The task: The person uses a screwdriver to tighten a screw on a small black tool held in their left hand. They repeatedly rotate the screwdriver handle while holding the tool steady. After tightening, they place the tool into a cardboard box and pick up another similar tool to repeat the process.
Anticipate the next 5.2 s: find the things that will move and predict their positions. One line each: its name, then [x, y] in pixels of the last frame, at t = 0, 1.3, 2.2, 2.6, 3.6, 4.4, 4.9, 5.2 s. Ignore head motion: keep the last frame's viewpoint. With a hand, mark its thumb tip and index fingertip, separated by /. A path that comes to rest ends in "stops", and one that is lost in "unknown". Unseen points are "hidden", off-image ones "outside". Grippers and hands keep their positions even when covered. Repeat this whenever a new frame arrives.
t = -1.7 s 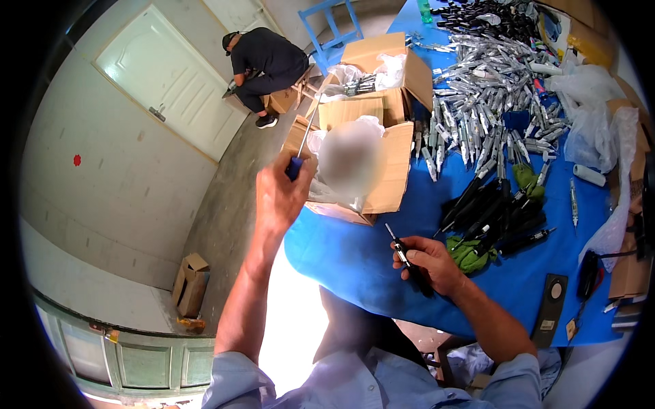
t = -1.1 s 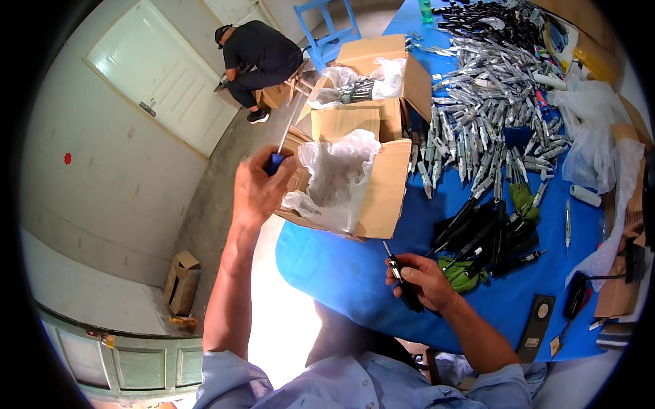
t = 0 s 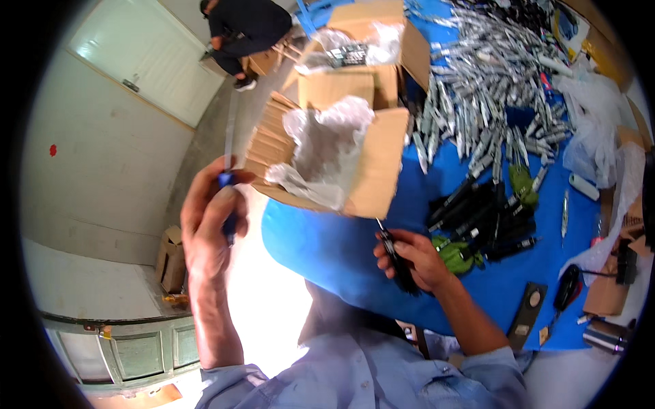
blue-handled screwdriver: [227, 171] [340, 295] stops
black tool with metal tip: [395, 260] [390, 264] [387, 263] stops
left hand: [225, 189]/[231, 159] [328, 318]/[336, 298] [328, 316]/[337, 296] [329, 313]/[337, 296] [328, 312]/[334, 295] [328, 313]/[336, 295] [327, 313]/[336, 297] [324, 316]/[339, 293]
right hand: [395, 244]/[379, 237] [386, 259]/[369, 247] [384, 261]/[369, 246] [384, 261]/[368, 246] [383, 261]/[368, 245] [383, 262]/[368, 245] [376, 271]/[367, 251] [375, 270]/[369, 255]

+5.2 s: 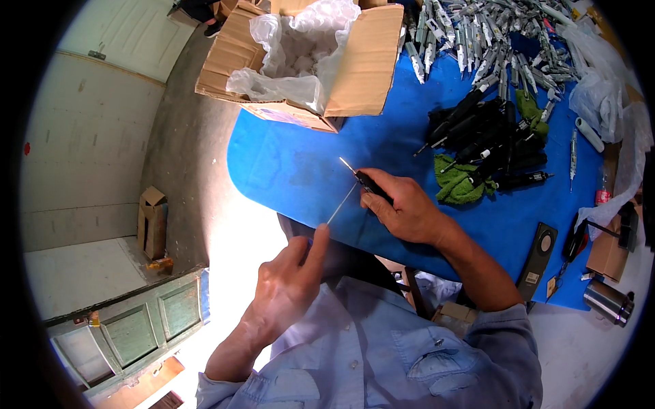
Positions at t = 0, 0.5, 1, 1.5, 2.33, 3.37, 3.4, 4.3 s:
blue-handled screwdriver: [324, 227] [314, 228] stops
left hand: [306, 261]/[322, 229] [303, 235]/[318, 227] [303, 250]/[299, 226] [296, 228]/[310, 234] [286, 224]/[304, 230] [301, 242]/[294, 227] [302, 244]/[295, 228] [301, 246]/[299, 231]

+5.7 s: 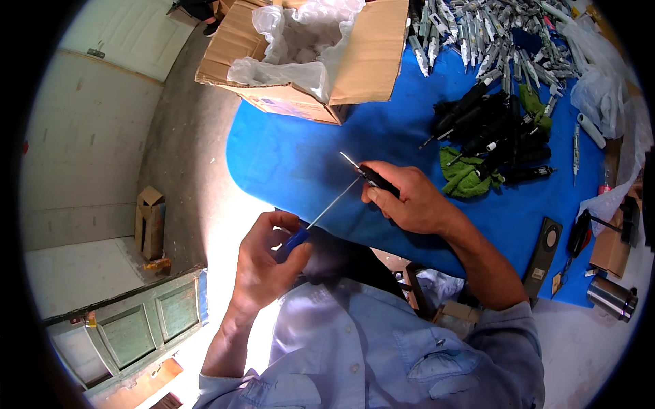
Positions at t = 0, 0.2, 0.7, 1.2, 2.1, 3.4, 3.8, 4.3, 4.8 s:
left hand: [305, 246]/[295, 221] [304, 244]/[303, 226] [304, 241]/[298, 225] [295, 229]/[308, 231] [300, 235]/[303, 226] [293, 232]/[303, 229] [299, 246]/[296, 227] [308, 242]/[302, 226] [302, 233]/[312, 226]
right hand: [372, 193]/[360, 171] [373, 193]/[362, 175] [374, 193]/[366, 187] [373, 193]/[361, 180] [373, 194]/[365, 186] [371, 197]/[359, 178] [372, 196]/[361, 179] [373, 199]/[360, 177] [376, 197]/[366, 183]

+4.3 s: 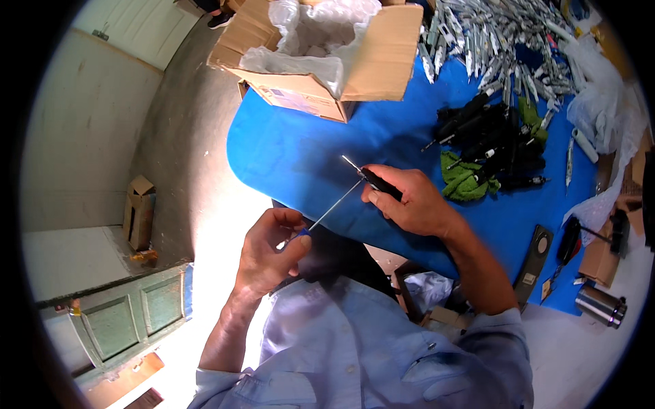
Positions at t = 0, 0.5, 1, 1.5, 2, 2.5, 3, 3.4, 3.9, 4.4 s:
blue-handled screwdriver: [311, 227] [316, 227] [306, 255] [281, 280] [271, 286] [282, 271] [309, 235] [319, 221] [316, 222] [312, 220]
black tool with metal tip: [381, 184] [387, 182] [381, 211] [352, 237] [328, 246] [342, 229] [375, 187] [381, 170] [378, 169] [374, 170]
left hand: [307, 236]/[301, 220] [302, 226]/[311, 220] [294, 261]/[301, 250] [278, 293]/[274, 278] [265, 294]/[265, 285] [269, 275]/[280, 269] [298, 249]/[304, 238] [311, 235]/[308, 218] [310, 229]/[309, 217] [304, 228]/[304, 213]
right hand: [374, 197]/[361, 175] [377, 194]/[368, 180] [368, 224]/[362, 198] [340, 249]/[332, 224] [316, 257]/[313, 237] [327, 239]/[324, 220] [363, 198]/[355, 178] [368, 181]/[363, 165] [367, 183]/[360, 166] [366, 180]/[357, 164]

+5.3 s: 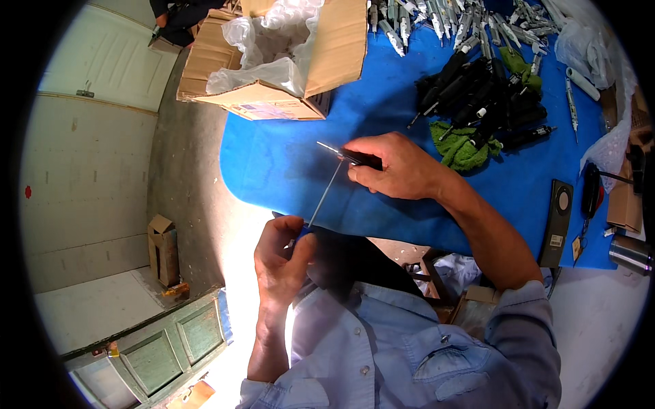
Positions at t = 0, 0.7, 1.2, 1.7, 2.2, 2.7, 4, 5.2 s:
blue-handled screwdriver: [310, 223] [312, 223] [293, 204] [323, 162] [294, 170] [207, 35] [302, 223] [305, 221]
left hand: [308, 234]/[301, 219] [297, 228]/[307, 220] [315, 203]/[312, 202] [337, 164]/[331, 165] [312, 167]/[314, 177] [224, 30]/[213, 36] [296, 247]/[296, 222] [300, 242]/[299, 220]
right hand: [354, 171]/[350, 165] [356, 174]/[355, 167] [353, 169]/[346, 160] [358, 169]/[337, 161] [355, 172]/[335, 164] [354, 161]/[335, 151] stops

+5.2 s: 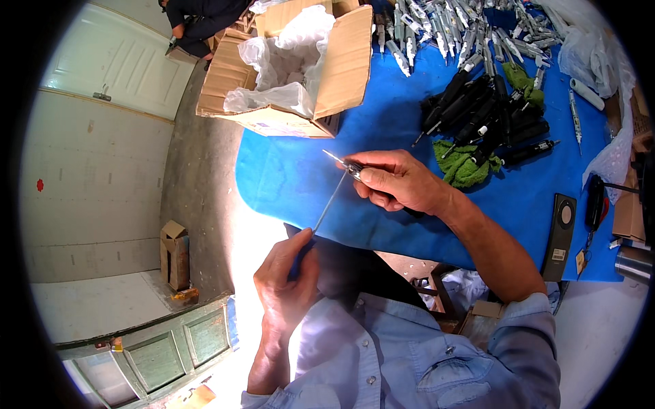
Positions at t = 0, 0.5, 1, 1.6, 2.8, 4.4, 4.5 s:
black tool with metal tip: [367, 177] [367, 177] [366, 178] [367, 178] [355, 186] stops
left hand: [308, 252]/[308, 232] [308, 251]/[308, 232] [309, 251]/[308, 231] [309, 251]/[308, 233] [293, 263]/[308, 228] [299, 250]/[296, 239] [299, 252]/[294, 235]
right hand: [361, 175]/[341, 170] [361, 176]/[341, 170] [361, 176]/[341, 169] [361, 176]/[340, 170] [355, 194]/[347, 174] [357, 200]/[349, 180] [356, 200]/[350, 178]

